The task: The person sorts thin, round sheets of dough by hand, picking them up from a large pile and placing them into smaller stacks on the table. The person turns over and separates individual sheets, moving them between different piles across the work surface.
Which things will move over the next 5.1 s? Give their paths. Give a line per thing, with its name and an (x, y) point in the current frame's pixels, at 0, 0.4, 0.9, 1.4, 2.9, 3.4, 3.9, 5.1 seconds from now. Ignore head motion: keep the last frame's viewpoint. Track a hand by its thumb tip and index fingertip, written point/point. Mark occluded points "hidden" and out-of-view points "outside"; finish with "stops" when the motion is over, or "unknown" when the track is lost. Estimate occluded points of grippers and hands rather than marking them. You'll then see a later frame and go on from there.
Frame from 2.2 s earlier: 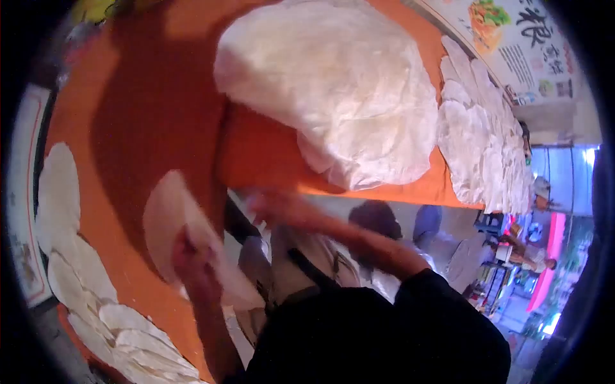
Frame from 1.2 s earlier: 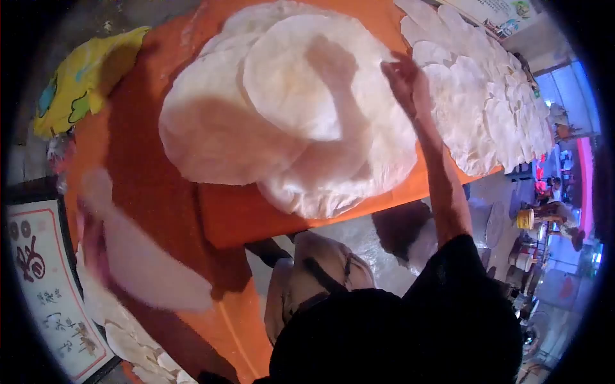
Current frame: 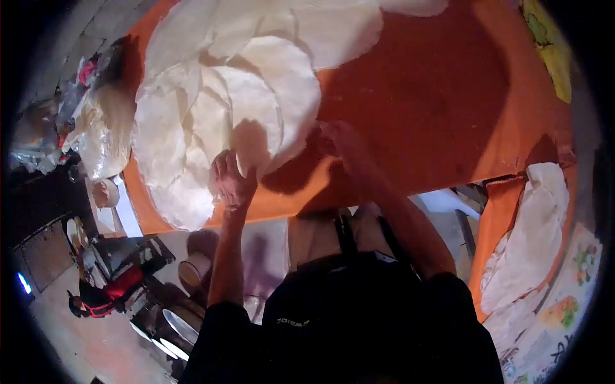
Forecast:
thin round dough sheet: (252, 110) (242, 111) (278, 132) (403, 147) (475, 176) (542, 253) hidden hidden
thin round dough sheet: hidden hidden hidden hidden (369, 127) (456, 150) (509, 232) (563, 262)
thin round dough sheet: hidden hidden hidden hidden hidden hidden (475, 185) (472, 113)
thin round dough sheet: (288, 86) (284, 78) (342, 96) (449, 117) hidden (467, 154) stops
left hand: (251, 164)/(234, 149) (231, 155)/(221, 142) (238, 152)/(235, 142) (350, 138)/(341, 135) (340, 99)/(348, 95) (488, 149)/(472, 122) (507, 240)/(505, 231) (527, 119)/(519, 97)
right hand: (325, 127)/(320, 132) (277, 143)/(285, 143) (352, 151)/(357, 145) (463, 165)/(464, 166) (508, 200)/(510, 195) (542, 269)/(545, 267) (516, 247)/(508, 239) (570, 293)/(571, 291)

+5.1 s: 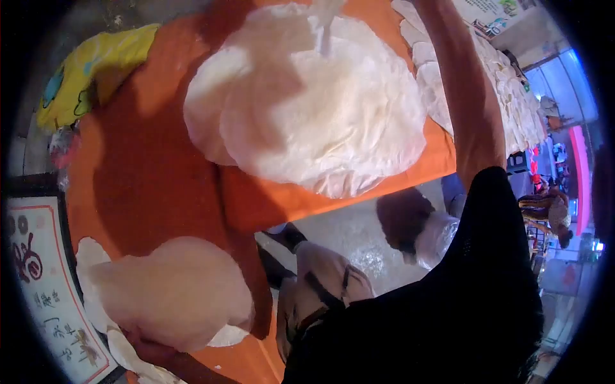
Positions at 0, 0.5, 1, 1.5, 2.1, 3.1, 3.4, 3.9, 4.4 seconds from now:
thin round dough sheet: (327, 19) (324, 48) (324, 48) hidden hidden hidden hidden hidden hidden
thin round dough sheet: (163, 293) (239, 180) (231, 56) (333, 62) (309, 97) (301, 100) (301, 100) hidden hidden
thin round dough sheet: (211, 278) (211, 278) (211, 278) (211, 278) (211, 278) (182, 304) (193, 277) (306, 101) hidden
thin round dough sheet: hidden hidden hidden hidden hidden (179, 319) (173, 310) (183, 290) (249, 120)
left hand: (134, 323)/(125, 303) (305, 220)/(292, 206) (221, 269)/(200, 258) (218, 293)/(211, 290) (247, 304)/(234, 298) (215, 305)/(204, 301) (182, 339)/(175, 327) (185, 312)/(170, 300) (264, 277)/(248, 261)
right hand: outside (283, 179)/(277, 166) outside (367, 47)/(366, 54) (343, 124)/(340, 116) (211, 299)/(215, 296) (215, 266)/(216, 266) (334, 126)/(330, 115) (287, 45)/(272, 51)

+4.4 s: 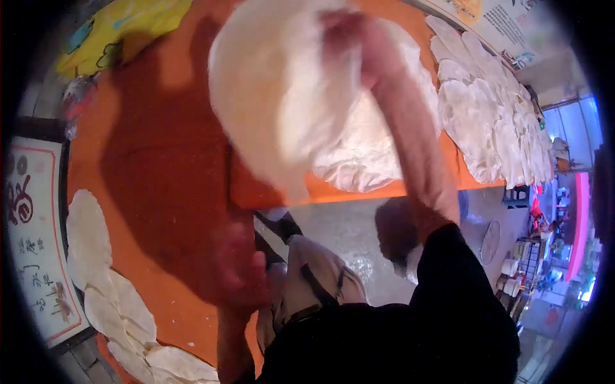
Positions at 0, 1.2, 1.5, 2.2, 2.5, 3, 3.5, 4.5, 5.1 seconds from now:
thin round dough sheet: hidden (180, 363) (183, 362) (170, 358) (175, 326) (152, 344) stops
thin round dough sheet: hidden hidden hidden hidden outside outside outside (141, 264) (132, 307)
thin round dough sheet: hidden hidden hidden hidden hidden hidden hidden outside (178, 380)
left hand: (262, 251)/(249, 231) outside outside (195, 367)/(184, 361) (198, 375)/(191, 378) outside outside (173, 383)/outside (191, 377)/(183, 376)
right hand: (330, 30)/(314, 32) (186, 355)/(188, 350) (173, 352)/(173, 346) (174, 325)/(174, 319) (182, 255)/(182, 247) (142, 251)/(136, 239) (206, 376)/(201, 373) (157, 239)/(147, 224) (180, 351)/(181, 348)

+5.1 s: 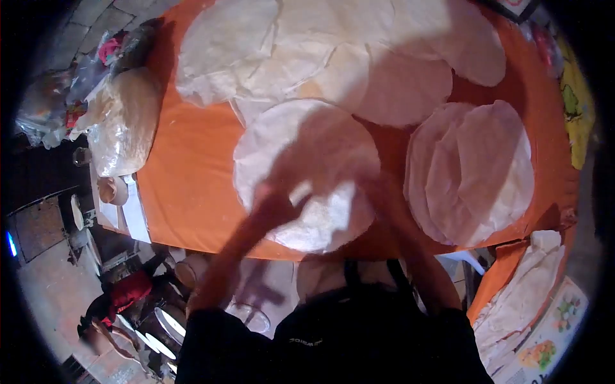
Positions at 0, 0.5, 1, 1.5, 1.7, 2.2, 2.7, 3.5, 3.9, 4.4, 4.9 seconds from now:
thin round dough sheet: (306, 173) (493, 154) (484, 150) hidden hidden hidden hidden hidden hidden hidden hidden
thin round dough sheet: (226, 38) (235, 33) (331, 136) (506, 178) hidden hidden hidden hidden hidden hidden hidden
thin round dough sheet: hidden hidden hidden (370, 183) (478, 175) (489, 190) (497, 193) (527, 232) (534, 286) hidden hidden
thin round dough sheet: hidden hidden hidden hidden hidden hidden hidden (449, 163) (454, 172) (470, 180) (447, 170)
left hand: (309, 193)/(302, 174) (231, 65)/(235, 60) (336, 210)/(337, 191) (283, 164)/(283, 155) (271, 141)/(258, 117) (490, 236)/(494, 223) (473, 246)/(483, 232) (414, 205)/(418, 197) (428, 183)/(433, 176) (423, 173)/(425, 161) (392, 122)/(393, 115)
right hand: (369, 183)/(362, 177) (539, 197)/(548, 187) (363, 173)/(354, 171) (419, 194)/(409, 187) (507, 213)/(503, 205) (511, 224)/(505, 221) (505, 211)/(507, 209) (538, 251)/(540, 242) (519, 331)/(520, 333) (498, 222)/(501, 218) (491, 202)/(491, 202)

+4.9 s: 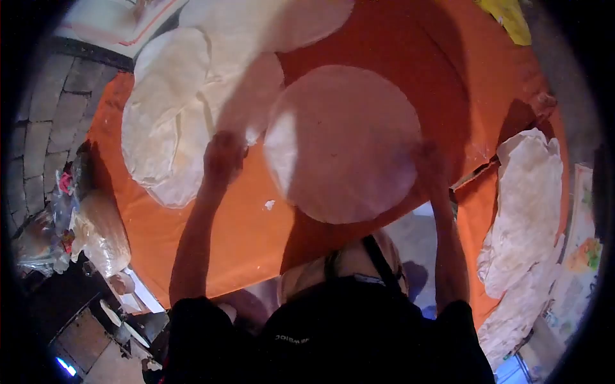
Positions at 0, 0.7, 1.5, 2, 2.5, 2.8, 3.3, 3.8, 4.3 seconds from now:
thin round dough sheet: (343, 144) (349, 144) (416, 104) stops
thin round dough sheet: (245, 96) (241, 105) (337, 117) (334, 122) (373, 156) (396, 136) (426, 126) hidden hidden
thin round dough sheet: hidden hidden hidden hidden (322, 140) (268, 127) (327, 68) (397, 91) (395, 94)
left hand: (242, 146)/(240, 140) (275, 66)/(276, 54) (356, 186)/(358, 181) (370, 156)/(364, 154) (317, 152)/(320, 152) (215, 153)/(223, 135) (385, 103)/(380, 85) (352, 155)/(352, 134) (356, 113)/(352, 105)
right hand: (412, 148)/(416, 146) (421, 132)/(421, 126) (417, 153)/(402, 148) (385, 152)/(375, 150) (409, 159)/(409, 159) (466, 147)/(465, 147) (487, 135)/(488, 137) (467, 88)/(473, 78) (462, 92)/(469, 75)

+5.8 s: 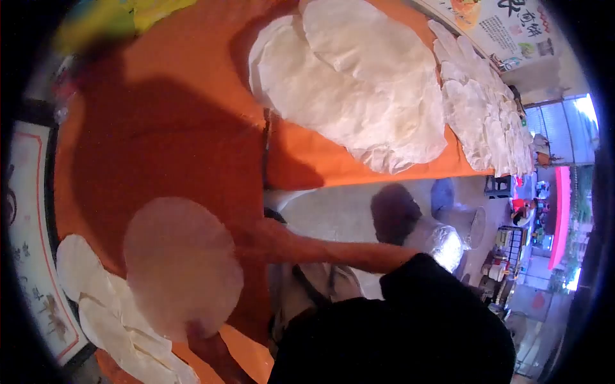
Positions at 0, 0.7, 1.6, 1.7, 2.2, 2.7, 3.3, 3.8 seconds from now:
thin round dough sheet: (183, 269) (206, 261) hidden hidden hidden hidden hidden hidden
thin round dough sheet: hidden hidden (124, 329) (127, 339) (187, 332) (188, 339) (199, 307) (222, 301)
thin round dough sheet: (82, 264) (82, 264) (82, 264) (91, 278) (141, 270) (142, 274) (160, 336) (155, 261)
left hand: (190, 325)/(189, 311) (252, 304)/(264, 293) (146, 334)/(146, 335) (155, 346)/(154, 346) (213, 327)/(202, 324) (209, 328)/(193, 324) (169, 379)/(168, 377) (193, 303)/(181, 297)
right hand: (239, 242)/(236, 223) (228, 226)/(231, 218) (286, 166)/(286, 167) (243, 222)/(242, 221) (188, 287)/(188, 290) (193, 306)/(185, 299) (222, 279)/(218, 273) (221, 260)/(225, 247)

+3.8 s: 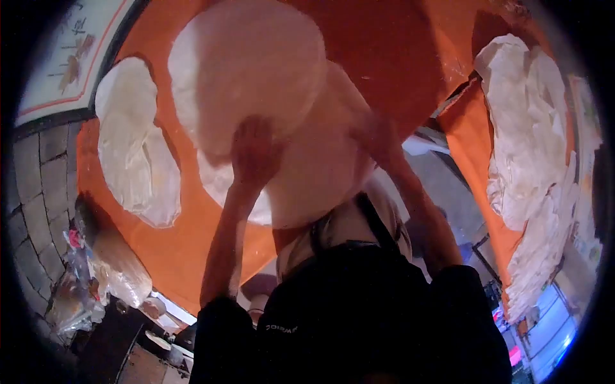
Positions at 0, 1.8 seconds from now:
thin round dough sheet: (247, 77) (542, 142)
left hand: (277, 139)/(271, 123) (297, 108)/(292, 101)
right hand: (351, 129)/(359, 123) (545, 199)/(547, 196)

